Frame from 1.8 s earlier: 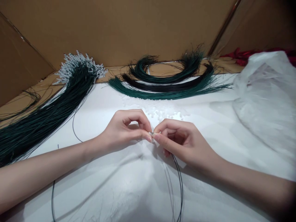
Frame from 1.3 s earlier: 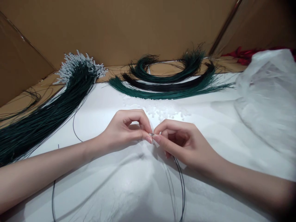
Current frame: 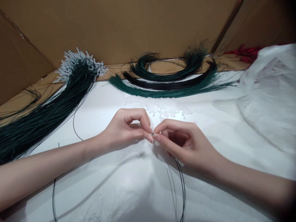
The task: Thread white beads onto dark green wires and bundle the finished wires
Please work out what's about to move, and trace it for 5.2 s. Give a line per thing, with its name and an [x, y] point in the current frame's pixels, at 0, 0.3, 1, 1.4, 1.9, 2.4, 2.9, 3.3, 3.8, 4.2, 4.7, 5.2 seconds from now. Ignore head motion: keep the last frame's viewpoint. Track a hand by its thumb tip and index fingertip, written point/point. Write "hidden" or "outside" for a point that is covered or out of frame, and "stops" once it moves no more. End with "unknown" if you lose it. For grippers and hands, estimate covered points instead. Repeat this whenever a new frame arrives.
long dark green wire: [185, 190] [184, 190] [185, 191] [185, 190] [185, 189] [186, 190] [187, 193] [183, 191] [185, 191] [185, 192] [187, 196] [190, 201]
thin dark wire: [183, 190] [183, 190] [185, 191] [184, 190] [185, 189] [185, 190] [185, 193] [183, 191] [185, 191] [184, 192] [186, 194] [186, 196]
left hand: [158, 140]/[149, 136] [157, 138]/[148, 136] [158, 140]/[150, 136] [157, 139]/[149, 135] [156, 139]/[148, 134] [155, 139]/[148, 136] [156, 141]/[151, 138] [155, 141]/[150, 136] [154, 142]/[148, 138] [156, 143]/[149, 140] [157, 151]/[150, 146] [157, 145]/[150, 142]
right hand: [154, 136]/[156, 142] [154, 136]/[156, 142] [154, 139]/[156, 144] [153, 136]/[156, 142] [153, 136]/[156, 141] [153, 136]/[156, 142] [154, 141]/[157, 147] [154, 137]/[157, 144] [152, 138]/[155, 145] [152, 141]/[156, 150] [157, 146]/[163, 154] [155, 145]/[160, 150]

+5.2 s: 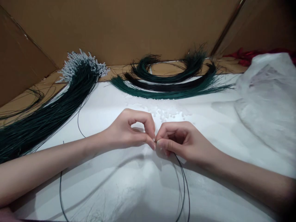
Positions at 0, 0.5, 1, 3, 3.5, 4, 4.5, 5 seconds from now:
long dark green wire: [189, 194] [189, 195] [195, 209] [174, 171] [176, 173] [177, 178] [173, 181] [178, 181]
thin dark wire: [185, 190] [184, 193] [189, 204] hidden hidden hidden hidden hidden
left hand: [158, 144]/[151, 141] [145, 127]/[150, 124] [154, 129]/[156, 138] [153, 123]/[147, 129] [153, 125]/[148, 130] [148, 122]/[146, 127] [148, 103]/[149, 109] [175, 78]/[174, 80]
right hand: [156, 143]/[161, 148] [156, 138]/[160, 138] [155, 138]/[160, 143] unknown

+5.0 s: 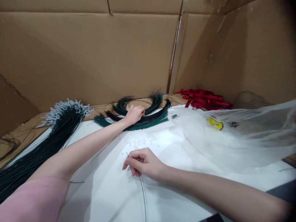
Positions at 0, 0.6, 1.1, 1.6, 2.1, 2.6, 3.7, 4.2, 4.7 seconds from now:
long dark green wire: [144, 197] [148, 203] [148, 202] [147, 201] [148, 201] [148, 202] [147, 201] [147, 199] [146, 191]
curved dark green wire: hidden hidden hidden hidden hidden hidden hidden [147, 100] [105, 59]
left hand: [144, 114]/[144, 115] [143, 110]/[142, 107] [142, 110]/[143, 112] [143, 110]/[142, 108] [142, 110]/[143, 110] [142, 110]/[139, 112] [141, 109]/[139, 111] [141, 97]/[139, 100] [100, 30]/[108, 44]
right hand: [124, 161]/[125, 171] [126, 161]/[126, 171] [126, 161]/[127, 171] [126, 161]/[126, 171] [125, 161]/[126, 171] [125, 160]/[126, 171] [125, 160]/[126, 171] [126, 157]/[126, 166] [131, 143]/[129, 154]

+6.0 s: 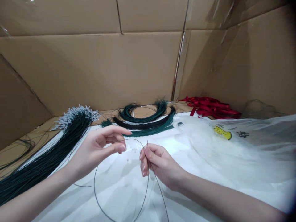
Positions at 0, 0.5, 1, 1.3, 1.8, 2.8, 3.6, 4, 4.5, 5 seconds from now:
long dark green wire: [162, 196] [160, 195] [163, 206] [160, 208] [157, 209] [166, 213] [178, 217] [179, 215] stops
curved dark green wire: [112, 220] [99, 216] outside outside outside outside outside outside outside outside
left hand: [127, 144]/[129, 137] [133, 145]/[133, 147] [118, 136]/[115, 138] [127, 150]/[125, 152] [133, 159]/[128, 163] [136, 157]/[133, 162] [136, 154]/[132, 159] [136, 154]/[132, 160] [134, 155]/[131, 160] [129, 158]/[129, 159]
right hand: [144, 146]/[141, 160] [142, 153]/[140, 168] [136, 160]/[139, 175] [135, 159]/[131, 173] [136, 157]/[132, 169] [135, 163]/[136, 175] [141, 159]/[141, 161] [140, 158]/[141, 163] [140, 158]/[141, 165] [139, 158]/[140, 162]

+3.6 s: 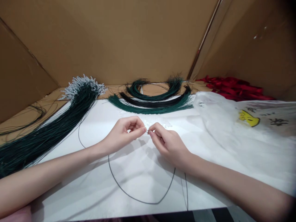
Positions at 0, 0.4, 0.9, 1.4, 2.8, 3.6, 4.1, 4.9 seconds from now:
curved dark green wire: [156, 204] [157, 200] [157, 205] [157, 205] [157, 209] stops
left hand: [147, 129]/[143, 133] [148, 129]/[142, 134] [146, 130]/[142, 134] [138, 133]/[137, 134] [145, 134]/[145, 126] [146, 134]/[145, 127] stops
right hand: [151, 134]/[151, 137] [151, 133]/[151, 139] [151, 134]/[152, 140] [150, 133]/[150, 137] [152, 139]/[152, 144] [153, 138]/[153, 142] stops

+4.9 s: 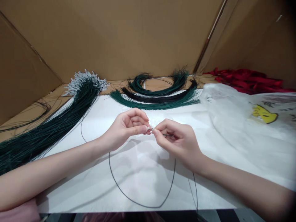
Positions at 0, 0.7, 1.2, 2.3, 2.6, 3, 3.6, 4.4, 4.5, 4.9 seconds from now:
left hand: [148, 129]/[147, 121] [149, 128]/[147, 121] [149, 128]/[147, 121] [149, 128]/[149, 125] [148, 128]/[148, 127] [148, 129]/[149, 132] [150, 130]/[148, 125] stops

